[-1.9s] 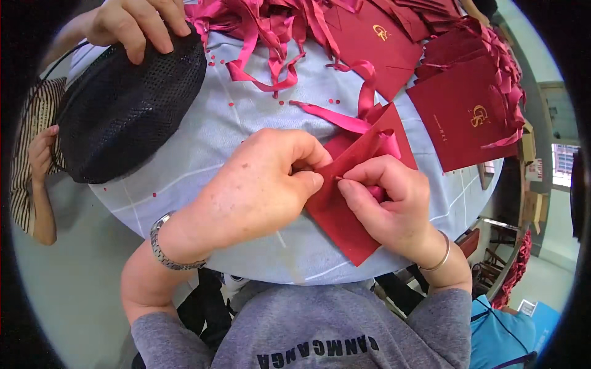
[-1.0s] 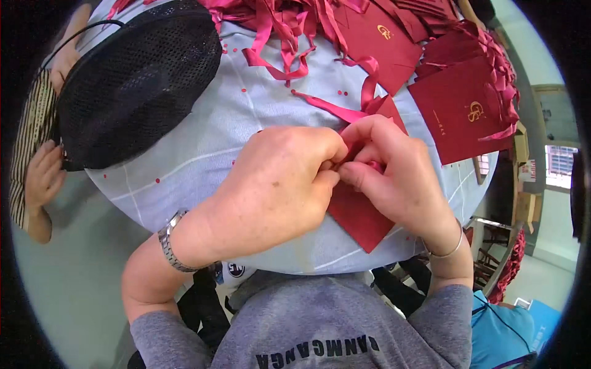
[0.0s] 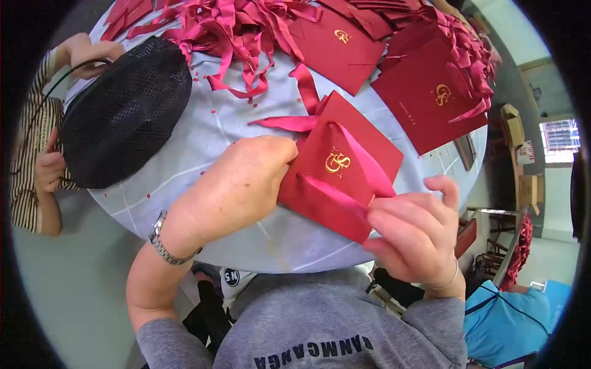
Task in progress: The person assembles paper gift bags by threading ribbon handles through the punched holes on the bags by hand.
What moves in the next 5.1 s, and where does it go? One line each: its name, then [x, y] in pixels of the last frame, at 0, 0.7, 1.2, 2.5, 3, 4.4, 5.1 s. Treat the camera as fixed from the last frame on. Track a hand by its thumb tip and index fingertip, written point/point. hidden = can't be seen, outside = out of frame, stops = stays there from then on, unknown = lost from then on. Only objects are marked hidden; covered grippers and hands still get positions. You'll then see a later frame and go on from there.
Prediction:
red paper gift bag: [342, 168] [322, 167] [322, 167] [418, 125] [377, 91] [395, 110] [407, 87]
pink satin ribbon: [369, 184] [297, 173] [254, 177] [440, 115] [391, 72] [409, 94] [422, 69]
left hand: [279, 167]/[281, 162] [181, 140]/[184, 136] [138, 196]/[140, 187] [423, 84]/[470, 51] [384, 93]/[365, 26] [409, 97]/[382, 45] [420, 75]/[397, 37]
right hand: [369, 233]/[376, 207] [370, 187]/[375, 150] [371, 187]/[376, 151] [444, 160]/[452, 154] [442, 144]/[454, 126] [465, 73]/[462, 73] [480, 80]/[483, 77]

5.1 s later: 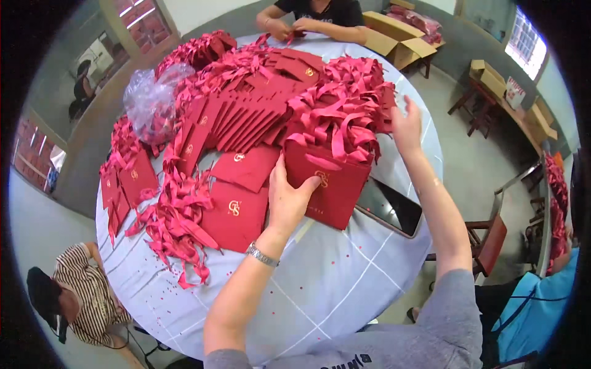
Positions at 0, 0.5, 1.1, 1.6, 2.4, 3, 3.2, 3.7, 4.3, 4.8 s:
red paper gift bag: [323, 186] [320, 184] [323, 151] [331, 139] [327, 152] [320, 164] stops
pink satin ribbon: [323, 163] [317, 166] [322, 127] [330, 117] [325, 126] [322, 140] [322, 140] hidden hidden hidden
stack of red gift bags with ribbon handles: [342, 125] [332, 122] [338, 102] [339, 93] [331, 99] [326, 104] stops
red paper gift bag: [233, 216] [233, 216] [233, 216] [233, 216] [233, 216] [233, 216] [239, 217] [251, 296] [262, 307] [259, 305]
pink satin ribbon: hidden hidden hidden hidden hidden hidden hidden hidden [181, 269] [229, 286]
left hand: [317, 179]/[284, 153] [320, 271]/[305, 235] [322, 317]/[319, 287] [321, 314]/[316, 285] [321, 314]/[316, 286] [319, 321]/[316, 291] [311, 343]/[310, 318] [244, 317]/[220, 294] [259, 301]/[252, 285] [193, 271]/[203, 265]
right hand: [395, 110]/[399, 101] [328, 211]/[318, 192] [323, 183]/[310, 159] [330, 171]/[318, 146] [340, 133]/[343, 114] [265, 210]/[265, 184] [261, 202]/[268, 176] [281, 239]/[273, 230] [197, 280]/[195, 274] [285, 300]/[275, 296]

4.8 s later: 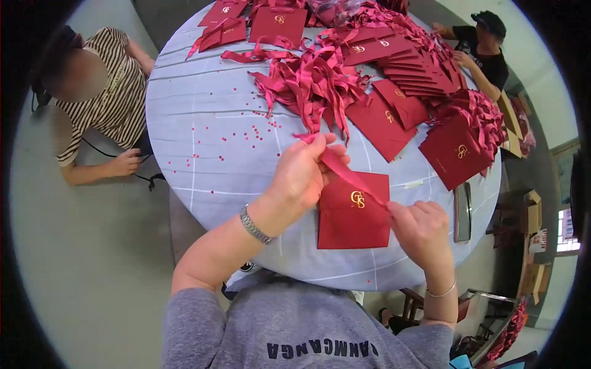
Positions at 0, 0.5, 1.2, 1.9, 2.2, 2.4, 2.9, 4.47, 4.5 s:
pink satin ribbon: [349, 175] [385, 206] [410, 228] [400, 208] [397, 207] [397, 206] [396, 206] [382, 203] [382, 203]
left hand: [320, 135]/[332, 139] [379, 166]/[387, 175] [352, 193]/[353, 176] [360, 190]/[367, 188] [358, 191]/[367, 186] [356, 191]/[365, 187] [359, 191]/[366, 186] [360, 192]/[359, 186] [361, 192]/[359, 186]
right hand: [389, 221]/[391, 212] [385, 171]/[389, 153] [413, 204]/[415, 193] [378, 192]/[378, 194] [378, 187]/[379, 189] [379, 189]/[382, 188] [379, 192]/[379, 192] [375, 198]/[380, 199] [376, 198]/[380, 199]

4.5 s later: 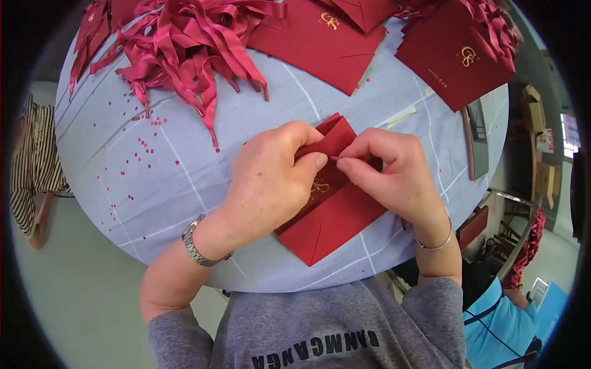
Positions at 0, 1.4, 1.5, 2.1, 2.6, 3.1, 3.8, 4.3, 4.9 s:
red paper gift bag: [325, 194] [324, 222] [323, 222] [314, 208] [332, 193] [327, 174] [324, 171] [324, 182] [331, 192]
pink satin ribbon: [356, 166] [343, 147] [343, 149] [294, 128] [354, 131] [356, 122] [384, 142] [352, 151] [345, 133]
left hand: [317, 157]/[314, 146] [318, 161]/[332, 157] [319, 166]/[332, 161] [209, 92]/[214, 85] [282, 168]/[278, 148] [270, 145]/[263, 141] [265, 140]/[259, 134] [272, 145]/[270, 138] [283, 153]/[284, 143]
right hand: [344, 161]/[352, 159] [340, 169]/[343, 148] [342, 171]/[346, 148] [342, 159]/[342, 133] [360, 141]/[367, 122] [411, 153]/[407, 131] [448, 205]/[464, 202] [343, 246]/[343, 237] [323, 185]/[326, 180]

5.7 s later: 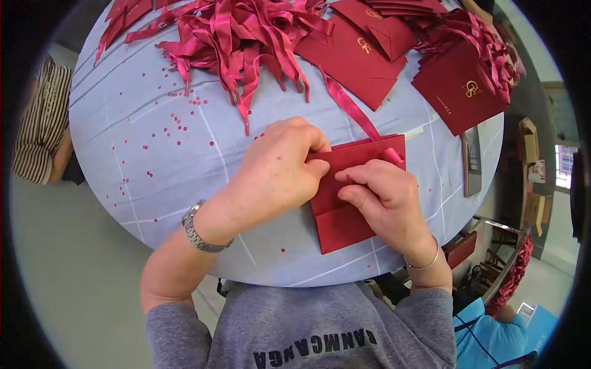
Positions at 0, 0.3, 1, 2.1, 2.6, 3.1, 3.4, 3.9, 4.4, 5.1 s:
red paper gift bag: [357, 192] [361, 195] [357, 193] [365, 198] [369, 196] [367, 203] [372, 200] [363, 178] [370, 183] [362, 183]
pink satin ribbon: [388, 153] [391, 157] [384, 155] [372, 138] [379, 138] [385, 159] [383, 162] [353, 171] [381, 170] [328, 145]
left hand: [315, 167]/[313, 154] [315, 167]/[315, 151] [312, 169]/[317, 158] [325, 169]/[330, 159] [326, 171]/[331, 162] [321, 174]/[329, 171] [314, 183]/[325, 181] [295, 153]/[302, 149] [304, 150]/[310, 147] [233, 83]/[230, 79]
right hand: [339, 194]/[343, 178] [344, 197]/[347, 179] [343, 183]/[350, 176] [343, 173]/[347, 172] [344, 170]/[353, 162] [333, 193]/[350, 178] [330, 199]/[345, 183] [366, 200]/[363, 181] [360, 208]/[368, 183] [361, 218]/[389, 157]

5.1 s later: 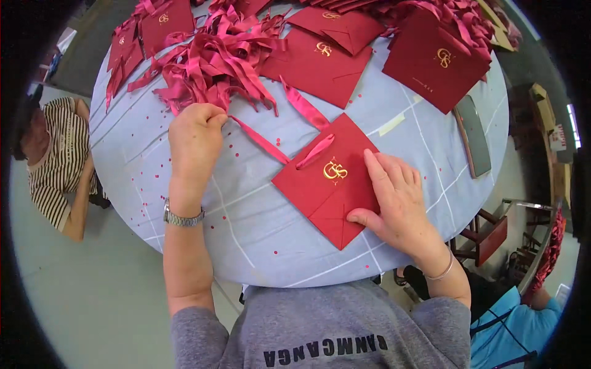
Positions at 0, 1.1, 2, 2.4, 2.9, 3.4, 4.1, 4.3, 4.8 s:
red paper gift bag: [337, 182] [338, 188] [342, 182] [342, 182] [342, 182] [342, 182] [342, 182] [347, 176] [367, 190]
pink satin ribbon: [314, 152] [312, 149] [312, 149] [312, 149] [312, 149] [312, 149] [312, 149] [322, 144] [331, 145]
left hand: [218, 114]/[216, 111] [295, 204]/[288, 160] [150, 214]/[134, 200] [138, 220]/[127, 206] [143, 224]/[132, 211] [161, 221]/[149, 209] [178, 221]/[168, 210] [180, 223]/[170, 210] [164, 223]/[150, 207]
right hand: [354, 218]/[369, 152] [365, 192]/[374, 147] [393, 186]/[392, 183] [404, 156]/[406, 152] [323, 189]/[324, 175] [393, 202]/[392, 197] [418, 169]/[422, 143] [373, 139]/[384, 111] [417, 133]/[416, 104]

